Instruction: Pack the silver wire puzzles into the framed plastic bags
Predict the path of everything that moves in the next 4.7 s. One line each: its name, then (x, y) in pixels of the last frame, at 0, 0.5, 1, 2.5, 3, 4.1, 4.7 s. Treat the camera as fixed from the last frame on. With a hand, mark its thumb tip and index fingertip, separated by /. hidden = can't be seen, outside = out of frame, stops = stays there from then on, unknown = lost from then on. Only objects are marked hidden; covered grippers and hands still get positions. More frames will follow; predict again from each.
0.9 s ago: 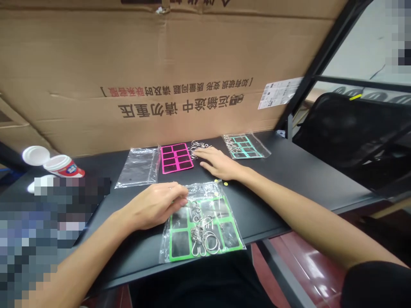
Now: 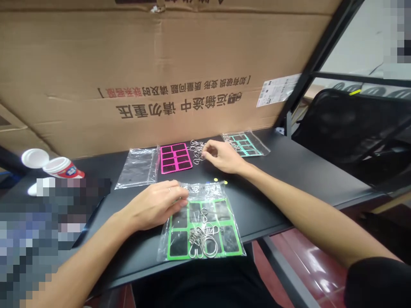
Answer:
silver wire puzzle: hidden hidden (196, 162) (199, 166) (213, 218) hidden hidden
right hand: (203, 156)/(204, 158) (203, 163)/(197, 159) (199, 164)/(200, 166) (201, 176)/(202, 174) (211, 158)/(206, 152) (203, 165)/(200, 163) (207, 163)/(205, 163)

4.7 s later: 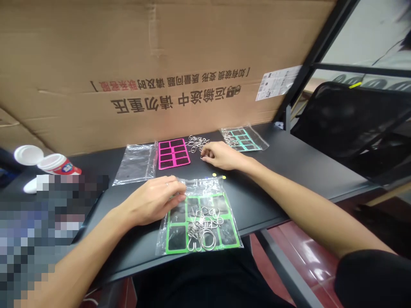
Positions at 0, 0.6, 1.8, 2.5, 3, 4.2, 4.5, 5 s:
right hand: (205, 159)/(203, 159) (204, 170)/(197, 169) (204, 153)/(199, 152) (212, 146)/(209, 142) (216, 152)/(212, 152) (200, 177)/(199, 178) (203, 154)/(202, 153) (195, 156)/(194, 152)

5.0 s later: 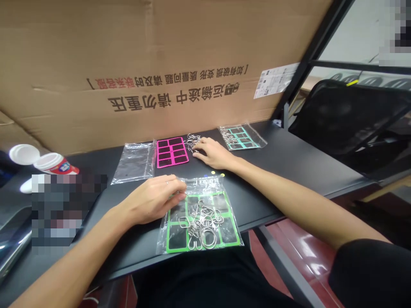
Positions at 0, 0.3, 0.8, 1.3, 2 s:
right hand: (194, 154)/(193, 151) (198, 158)/(198, 156) (202, 152)/(201, 150) (199, 170)/(190, 169) (205, 157)/(206, 160)

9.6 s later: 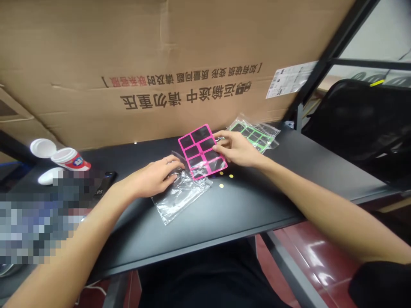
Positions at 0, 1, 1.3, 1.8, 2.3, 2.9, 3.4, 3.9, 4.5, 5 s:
pink frame card: (202, 151) (199, 198) (194, 210) (193, 213) (201, 206) (199, 210) (203, 204) (202, 202) (207, 202) (208, 202)
clear plastic zip bag: (179, 190) (199, 196) (194, 209) (194, 210) (201, 203) (200, 208) (203, 202) (202, 198) (206, 198) (207, 199)
silver wire puzzle: (201, 159) (201, 159) (201, 159) (202, 160) (209, 162) (210, 167) (180, 210) (189, 217) (196, 219) (197, 220)
left hand: (178, 175)/(187, 170) (193, 178)/(191, 178) (187, 183)/(191, 182) (187, 182)/(186, 186) (187, 181)/(188, 183) (190, 184)/(189, 186) (189, 181)/(190, 183) (188, 174)/(186, 176) (188, 178)/(189, 184) (189, 177)/(189, 187)
right hand: (211, 149)/(208, 144) (206, 182)/(193, 161) (210, 194)/(199, 179) (203, 171)/(199, 162) (212, 160)/(210, 163) (213, 168)/(210, 169) (204, 173)/(202, 178) (217, 195)/(209, 188) (203, 150)/(198, 142) (211, 158)/(207, 159)

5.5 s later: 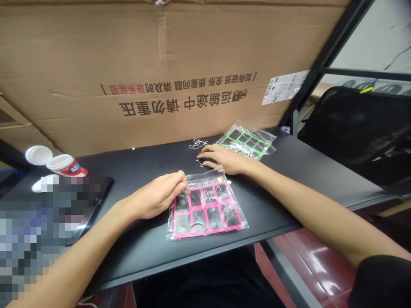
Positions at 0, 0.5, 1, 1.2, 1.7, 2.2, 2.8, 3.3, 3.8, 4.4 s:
pink frame card: (206, 210) (209, 210) (206, 212) (206, 212) (206, 212) (206, 212) (205, 216) (207, 208) (210, 219) (209, 218)
clear plastic zip bag: (206, 205) (208, 206) (206, 207) (206, 209) (206, 208) (206, 209) (205, 212) (207, 204) (210, 215) (209, 214)
silver wire puzzle: (200, 162) (200, 162) (200, 162) (199, 165) (202, 169) (210, 167) (198, 195) (195, 216) (194, 231) (195, 229)
silver wire puzzle: hidden (206, 156) (205, 230) (204, 229) (203, 229) (204, 229) (202, 234) (203, 231) (207, 241) (207, 238)
left hand: (187, 184)/(186, 192) (186, 185)/(185, 192) (186, 185)/(185, 193) (186, 186)/(185, 194) (186, 186)/(185, 193) (186, 187)/(186, 193) (187, 189)/(187, 194) (187, 192)/(192, 192) (190, 193)/(188, 198) (190, 192)/(187, 197)
right hand: (205, 163)/(198, 160) (211, 156)/(206, 155) (204, 163)/(197, 164) (201, 165)/(195, 161) (208, 168)/(208, 169) (216, 170)/(218, 169) (210, 158)/(211, 160) (217, 151)/(210, 147) (215, 155)/(213, 155) (208, 154)/(200, 149)

